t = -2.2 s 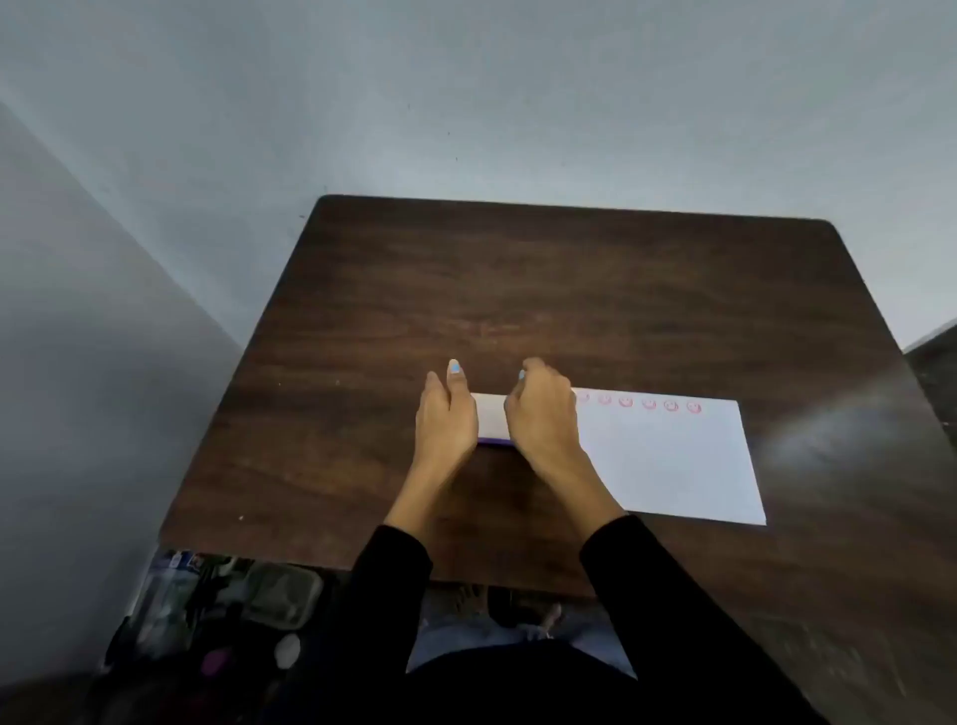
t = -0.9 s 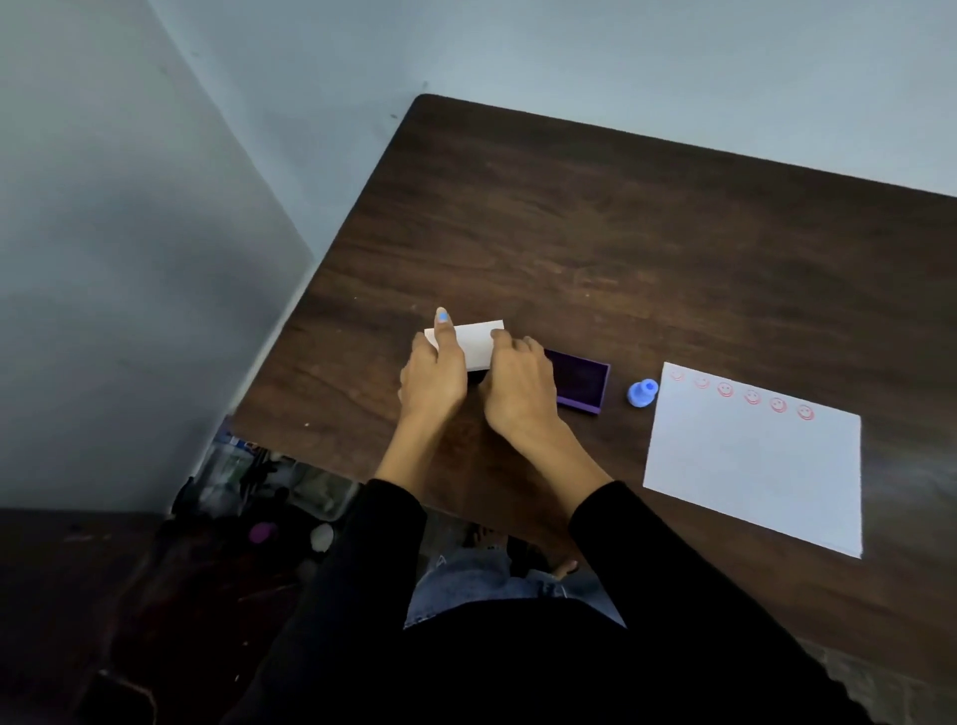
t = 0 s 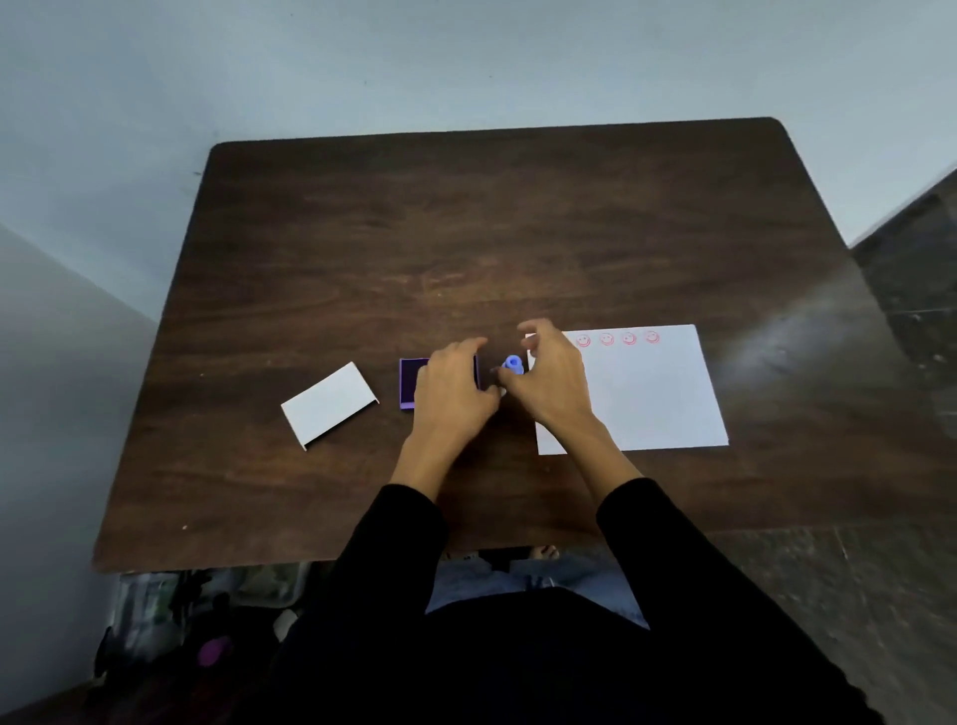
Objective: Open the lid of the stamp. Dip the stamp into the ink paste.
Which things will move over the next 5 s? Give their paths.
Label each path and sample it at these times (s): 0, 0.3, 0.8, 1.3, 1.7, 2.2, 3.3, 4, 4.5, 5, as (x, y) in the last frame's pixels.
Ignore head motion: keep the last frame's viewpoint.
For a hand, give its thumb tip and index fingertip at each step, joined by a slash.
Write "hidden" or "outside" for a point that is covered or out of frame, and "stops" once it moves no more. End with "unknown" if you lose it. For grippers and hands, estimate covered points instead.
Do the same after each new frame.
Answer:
small blue stamp: (513, 363) (503, 352) (503, 347) (502, 351) (529, 320) (537, 305) (426, 384) stops
round blue stamp cap: (511, 372) (497, 364) (495, 359) (496, 363) (521, 375) (533, 413) stops
left hand: (497, 383)/(480, 332) (504, 376)/(486, 348) (504, 360)/(486, 346) (511, 368)/(494, 359) (530, 380)/(516, 361) (539, 419)/(500, 355) (432, 401)/(407, 348) (432, 404)/(408, 355) (435, 403)/(409, 355) (441, 404)/(413, 353)
right hand: (498, 368)/(518, 331) (498, 344)/(503, 337) (489, 344)/(502, 331) (503, 358)/(492, 333) (530, 325)/(521, 299) (543, 298)/(533, 285) (430, 384)/(416, 359) (424, 391)/(416, 367) stops

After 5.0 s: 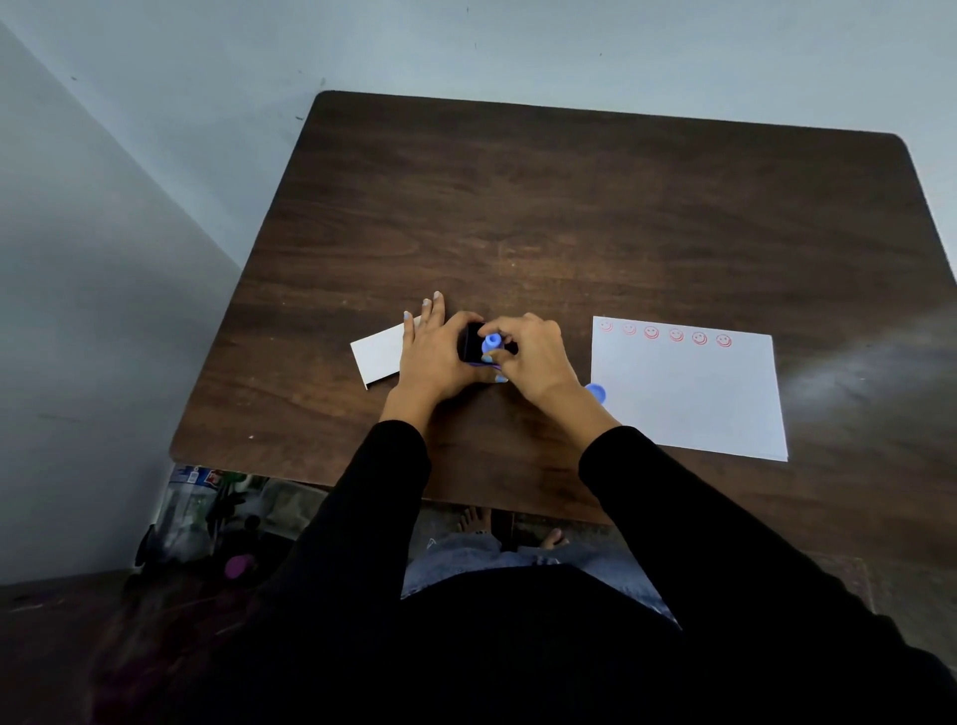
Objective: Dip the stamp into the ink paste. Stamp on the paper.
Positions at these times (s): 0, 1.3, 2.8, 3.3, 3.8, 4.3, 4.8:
small blue stamp: (492, 345) (729, 308) (762, 343) (751, 345) (751, 344) (751, 345) (765, 338)
left hand: (500, 371)/(479, 318) (608, 390)/(602, 366) (625, 383)/(605, 316) (622, 384)/(587, 302) stops
right hand: (493, 355)/(481, 331) (730, 304)/(735, 300) (757, 342)/(771, 328) (741, 343)/(756, 332) (738, 340)/(755, 331) (740, 337)/(755, 331) (753, 333)/(789, 320)

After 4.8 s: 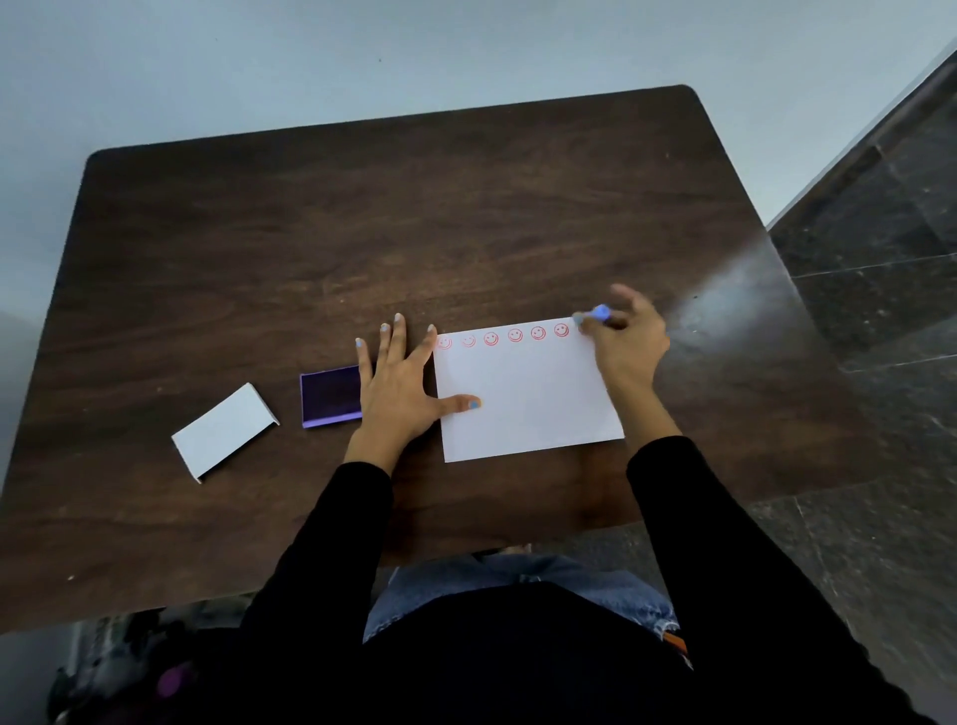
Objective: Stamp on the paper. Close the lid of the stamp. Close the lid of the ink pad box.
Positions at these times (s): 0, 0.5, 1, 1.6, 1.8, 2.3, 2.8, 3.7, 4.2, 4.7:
small blue stamp: (595, 315) (706, 306) (689, 300) (573, 240) (441, 234) (373, 295) (372, 301) (396, 357) (416, 367) (416, 367)
round blue stamp cap: hidden (415, 431) (410, 421) (387, 372) (362, 318) (355, 315) (360, 313) (394, 367) (414, 374) (414, 374)
left hand: (478, 395)/(428, 320) (448, 418)/(418, 375) (429, 433)/(410, 402) (402, 384)/(388, 368) (377, 322)/(364, 307) (364, 317)/(351, 291) (377, 318)/(357, 298) (359, 365)/(334, 320) (291, 348)/(275, 340) (147, 410)/(151, 450)
right hand: (582, 314)/(613, 292) (708, 293)/(714, 306) (693, 286)/(689, 299) (572, 224)/(572, 232) (438, 234)/(444, 224) (367, 295)/(372, 280) (367, 303)/(366, 288) (397, 368)/(387, 353) (417, 364)/(393, 327) (249, 427)/(263, 371)

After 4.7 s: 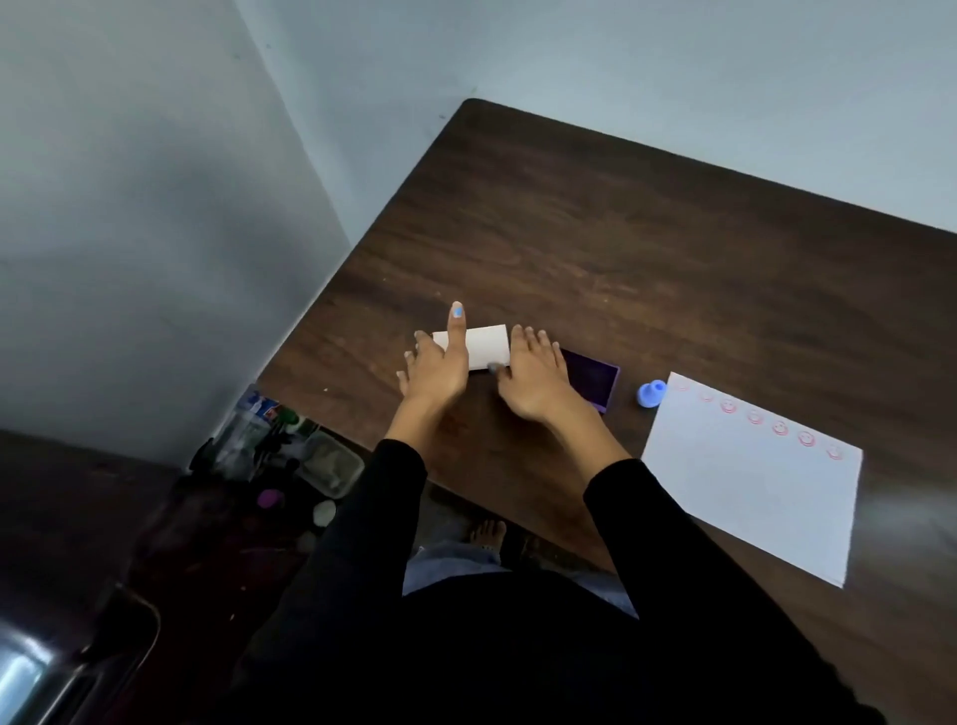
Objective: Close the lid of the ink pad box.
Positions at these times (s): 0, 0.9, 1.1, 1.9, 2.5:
white ink pad lid: (473, 348) (526, 328) (562, 335) (571, 371) (573, 370)
left hand: (456, 308)/(418, 335) (507, 295)/(479, 301) (532, 326)/(506, 304) (529, 377)/(519, 334) (534, 380)/(528, 335)
right hand: (495, 360)/(522, 323) (540, 353)/(561, 315) (586, 359)/(602, 332) (598, 395)/(619, 370) (599, 399)/(621, 374)

